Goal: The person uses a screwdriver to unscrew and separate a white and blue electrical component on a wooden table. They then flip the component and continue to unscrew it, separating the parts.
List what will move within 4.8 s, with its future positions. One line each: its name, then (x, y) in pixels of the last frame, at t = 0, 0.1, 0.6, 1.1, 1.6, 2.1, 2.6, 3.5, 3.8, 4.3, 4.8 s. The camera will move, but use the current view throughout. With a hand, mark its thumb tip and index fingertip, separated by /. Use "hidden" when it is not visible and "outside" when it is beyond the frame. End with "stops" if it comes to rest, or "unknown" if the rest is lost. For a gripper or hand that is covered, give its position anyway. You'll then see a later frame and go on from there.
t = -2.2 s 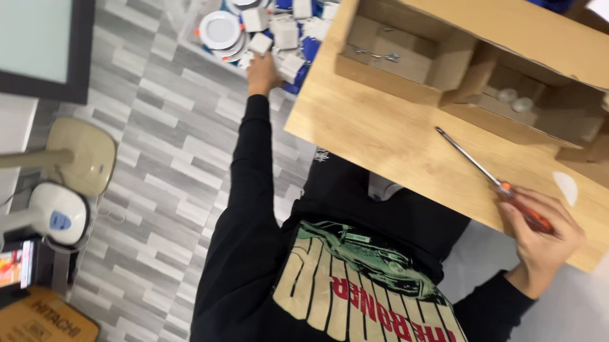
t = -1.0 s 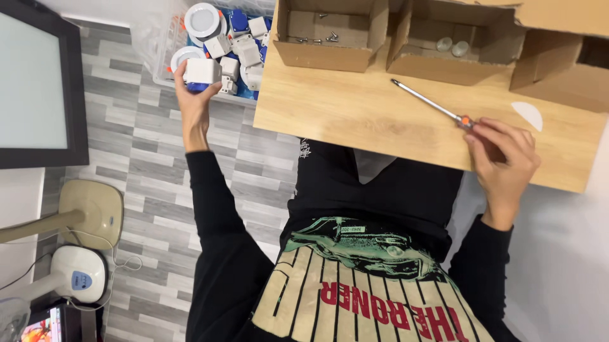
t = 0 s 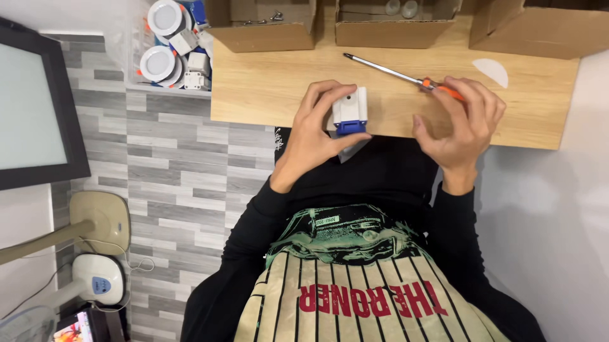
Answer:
white and blue electrical component: (350, 111) (356, 109) (375, 107) (377, 103) (378, 104) (377, 104) (378, 104) (379, 109) (379, 106) (378, 109) (375, 109)
translucent white round cap: (348, 98) (353, 97) (369, 108) stops
left hand: (370, 138)/(354, 89) (375, 136)/(358, 87) (380, 118)/(377, 88) (369, 97)/(384, 85) (379, 105)/(381, 71) (392, 110)/(372, 93) (387, 105)/(378, 89) (374, 106)/(388, 92) (373, 100)/(385, 86) (376, 103)/(392, 89) (382, 109)/(384, 90)
right hand: (417, 110)/(434, 89) (413, 119)/(430, 93) (370, 128)/(381, 85) (370, 123)/(384, 80) stops

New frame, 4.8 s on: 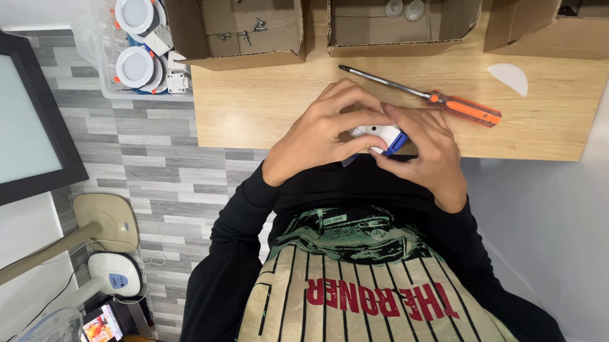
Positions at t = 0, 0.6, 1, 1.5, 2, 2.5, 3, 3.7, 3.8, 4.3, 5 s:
orange-handled screwdriver: (422, 95) (422, 95) (422, 95) (422, 95) (438, 106) (484, 159) (476, 156) (471, 155) (470, 158) (468, 160) (466, 155)
white and blue electrical component: (381, 136) (379, 130) (379, 132) (382, 136) (374, 121) (370, 117) (370, 118) stops
translucent white round cap: (373, 128) (370, 70) (368, 25) (405, 38) stops
left hand: (389, 142)/(391, 121) (370, 68)/(378, 60) (389, 81)/(385, 73) (396, 166)/(402, 137) (385, 143)/(384, 112) (384, 136)/(379, 106) (383, 137)/(379, 106) (385, 138)/(379, 105) (384, 140)/(378, 106) (385, 142)/(379, 107) (387, 145)/(382, 109)
right hand: (374, 144)/(388, 106) (372, 145)/(386, 108) (374, 145)/(387, 109) (449, 119)/(476, 94) (463, 121)/(482, 116) (539, 173)/(547, 162) (527, 169)/(532, 161) (510, 174)/(521, 159) (506, 179)/(519, 162) (520, 159)/(506, 169) (518, 157)/(501, 163)

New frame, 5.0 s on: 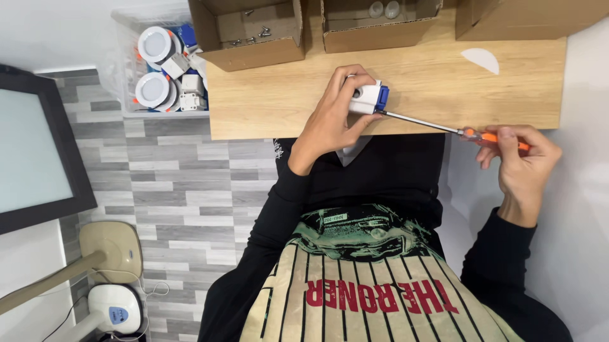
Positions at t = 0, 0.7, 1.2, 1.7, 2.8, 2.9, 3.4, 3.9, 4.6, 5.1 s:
orange-handled screwdriver: (457, 131) (455, 135) (457, 131) (462, 135) (464, 134) (465, 137) (465, 131) (464, 133) (465, 135) (471, 139)
small metal screw: hidden hidden (377, 111) (378, 109) (381, 105) (381, 106) (382, 104) (382, 104) (381, 104) (343, 66)
left hand: (382, 116)/(375, 83) (382, 113)/(373, 82) (380, 113)/(373, 82) (375, 112)/(372, 81) (379, 108)/(372, 76) (379, 109)/(373, 77) (379, 107)/(375, 73) (381, 106)/(376, 74) (382, 107)/(375, 72) (385, 115)/(384, 101)
right hand: (503, 124)/(489, 135) (498, 130)/(488, 139) (490, 146)/(500, 125) (501, 148)/(512, 137) (515, 125)/(504, 130) (509, 135)/(511, 129) (514, 137)/(507, 122) (497, 148)/(513, 143) (501, 147)/(511, 143) (511, 156)/(519, 152)

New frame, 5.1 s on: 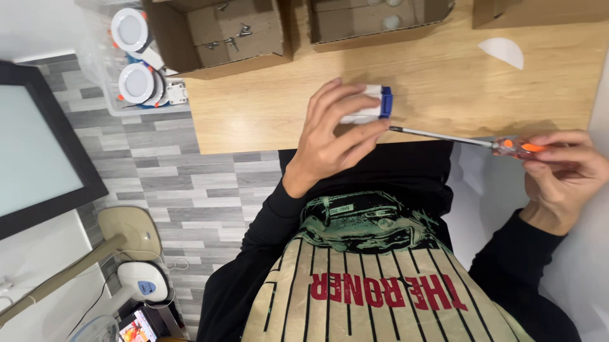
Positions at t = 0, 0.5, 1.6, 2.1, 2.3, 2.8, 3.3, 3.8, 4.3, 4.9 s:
orange-handled screwdriver: (485, 143) (503, 136) (500, 123) (483, 129) (483, 130) (479, 132) (477, 134) (476, 135) (476, 138) (476, 141)
small metal screw: (334, 84) (272, 37) hidden hidden hidden hidden hidden hidden hidden hidden
left hand: (386, 131)/(384, 122) (266, 46)/(264, 48) (382, 128)/(373, 92) (379, 122)/(376, 100) (376, 122)/(378, 100) (384, 125)/(383, 101) stops
right hand: (529, 162)/(540, 157) (551, 161)/(559, 152) (568, 134)/(567, 125) (546, 136)/(552, 127) (545, 136)/(550, 127) (534, 133)/(530, 130) (512, 156)/(546, 130) (522, 144)/(529, 131) (521, 139)/(519, 133) (532, 134)/(516, 138)

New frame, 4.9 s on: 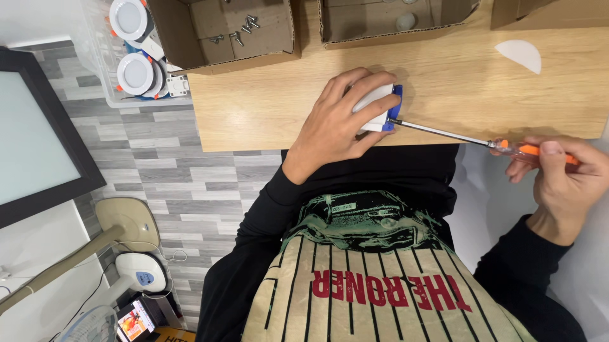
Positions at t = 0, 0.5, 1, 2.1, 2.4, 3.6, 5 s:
orange-handled screwdriver: (487, 143) (487, 138) (490, 139) (489, 142) (490, 142) (489, 139) (504, 139)
left hand: (394, 125)/(396, 101) (394, 125)/(396, 101) (394, 131)/(397, 101) (386, 123)/(403, 93) (385, 123)/(403, 94) (386, 122)/(403, 94) (372, 124)/(370, 118)
right hand: (546, 139)/(528, 142) (532, 151)/(534, 131) (533, 149)/(542, 142) (553, 142)/(538, 132) (540, 149)/(545, 138) (536, 146)/(539, 126) (535, 160)/(563, 162)

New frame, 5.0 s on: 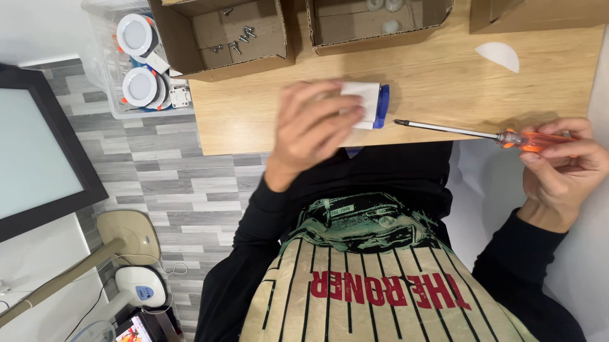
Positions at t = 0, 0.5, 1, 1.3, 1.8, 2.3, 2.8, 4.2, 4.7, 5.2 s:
orange-handled screwdriver: (491, 136) (499, 130) (499, 128) (496, 131) (488, 136) (481, 136) (480, 141) (470, 142) stops
white and blue electrical component: (364, 105) (364, 105) (364, 105) (363, 107) (366, 100) (364, 106) (368, 106) (369, 118) stops
left hand: (361, 122)/(359, 115) (260, 55)/(251, 62) (362, 120)/(342, 95) (387, 126)/(369, 81) (383, 116)/(371, 102) (383, 124)/(379, 111) (379, 121)/(392, 111) (380, 130)/(393, 121) (385, 136)/(392, 125) (383, 136)/(391, 122)
right hand: (521, 154)/(547, 156) (531, 154)/(554, 152) (548, 147)/(563, 138) (557, 143)/(568, 134) (553, 150)/(557, 139) (542, 149)/(549, 137) (549, 140)/(532, 140) (509, 158)/(523, 152) (521, 143)/(508, 154) (500, 161)/(513, 142)

